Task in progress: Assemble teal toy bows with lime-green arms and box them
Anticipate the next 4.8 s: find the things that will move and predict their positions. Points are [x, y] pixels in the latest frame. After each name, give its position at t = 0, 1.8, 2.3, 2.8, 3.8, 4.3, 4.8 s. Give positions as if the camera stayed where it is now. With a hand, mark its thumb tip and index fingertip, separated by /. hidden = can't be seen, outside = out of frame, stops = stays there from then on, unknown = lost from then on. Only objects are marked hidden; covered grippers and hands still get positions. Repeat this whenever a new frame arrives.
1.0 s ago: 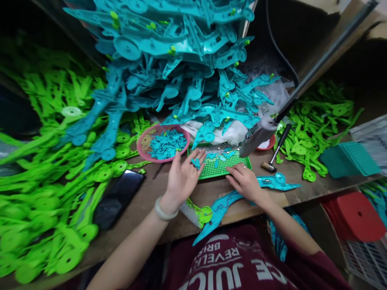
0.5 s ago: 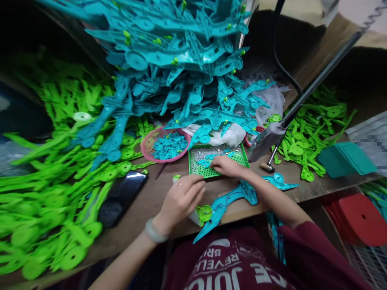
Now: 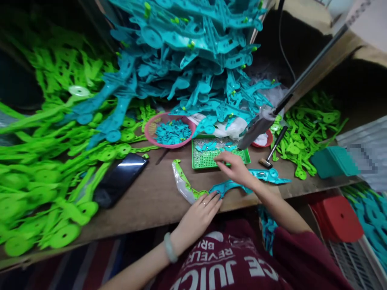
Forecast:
lime-green arm cover with round disc: hidden hidden hidden [139, 154] [181, 187] [181, 183] [186, 188]
teal toy bow body: [233, 184] [229, 184] hidden [217, 201] [218, 190] [219, 189] [230, 192]
right hand: [217, 164]/[213, 164] [231, 189]/[224, 189] unknown

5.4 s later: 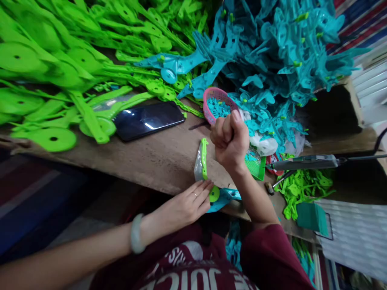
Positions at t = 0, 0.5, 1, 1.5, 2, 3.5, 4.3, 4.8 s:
lime-green arm cover with round disc: [205, 168] [213, 192] [214, 170] [211, 170] [209, 173] [209, 175] [208, 173] [208, 171]
grey electric screwdriver: [305, 163] [305, 163] [293, 148] [272, 142] [270, 141] [248, 132] [272, 138] [272, 149]
teal toy bow body: [230, 195] [253, 190] [249, 189] [244, 187] [243, 188] [236, 190] [242, 188] [220, 210]
left hand: [204, 204]/[209, 198] [200, 206]/[210, 196] [216, 205]/[224, 195] [212, 199]/[224, 195] [212, 200]/[224, 195] [212, 207]/[223, 198] [211, 204]/[222, 198] [212, 208]/[222, 201]
right hand: [227, 113]/[219, 140] [193, 146]/[202, 163] [276, 158]/[275, 144] [251, 139]/[254, 137] [250, 138]/[251, 137] [221, 133]/[221, 130] [249, 136]/[253, 133] unknown

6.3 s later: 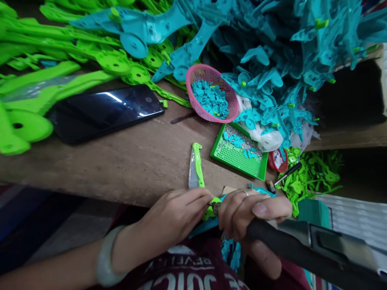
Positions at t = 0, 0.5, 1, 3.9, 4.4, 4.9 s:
lime-green arm cover with round disc: [200, 176] [198, 169] [199, 171] [159, 192] stops
grey electric screwdriver: [311, 248] [266, 206] [283, 211] hidden hidden [312, 188]
teal toy bow body: [209, 225] [218, 224] [216, 224] [217, 173] stops
left hand: [205, 204]/[215, 199] [205, 223]/[213, 217] [204, 219]/[216, 214] outside outside [148, 244]/[151, 220]
right hand: [265, 267]/[279, 229] [205, 195]/[213, 180] [224, 172]/[214, 169] unknown

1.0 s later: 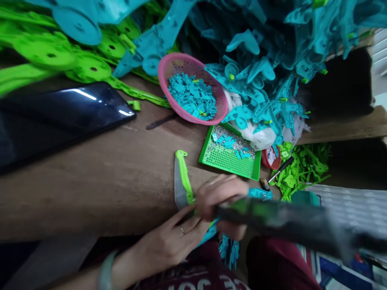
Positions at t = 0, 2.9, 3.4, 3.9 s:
lime-green arm cover with round disc: [186, 181] [132, 222] stops
grey electric screwdriver: [281, 222] hidden hidden [305, 186]
teal toy bow body: [210, 232] [209, 176] stops
left hand: [195, 236]/[210, 227] outside outside [131, 272]/[134, 243]

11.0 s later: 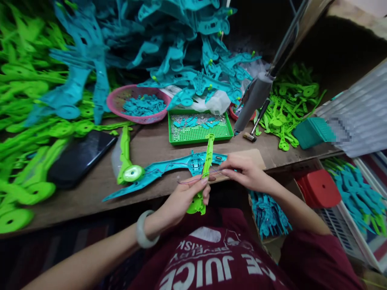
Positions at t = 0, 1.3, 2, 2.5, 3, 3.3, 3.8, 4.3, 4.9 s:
lime-green bow arm piece: [204, 175] [207, 178] [207, 174] [210, 173] [211, 166] [212, 164] [213, 169] [216, 171] [218, 169]
left hand: [212, 178]/[207, 189] [217, 184]/[211, 197] [214, 183]/[211, 193] [213, 181]/[215, 186] [212, 172]/[212, 179] [212, 170]/[207, 184] [212, 175]/[213, 184] [215, 179]/[215, 190] [214, 179]/[221, 183]
right hand: [221, 171]/[220, 173] [222, 181]/[220, 175] [220, 166]/[221, 171] [218, 164]/[221, 169] [215, 161]/[217, 158] [218, 165]/[215, 166] [215, 171]/[214, 174] [220, 171]/[217, 173] [224, 172]/[218, 171]

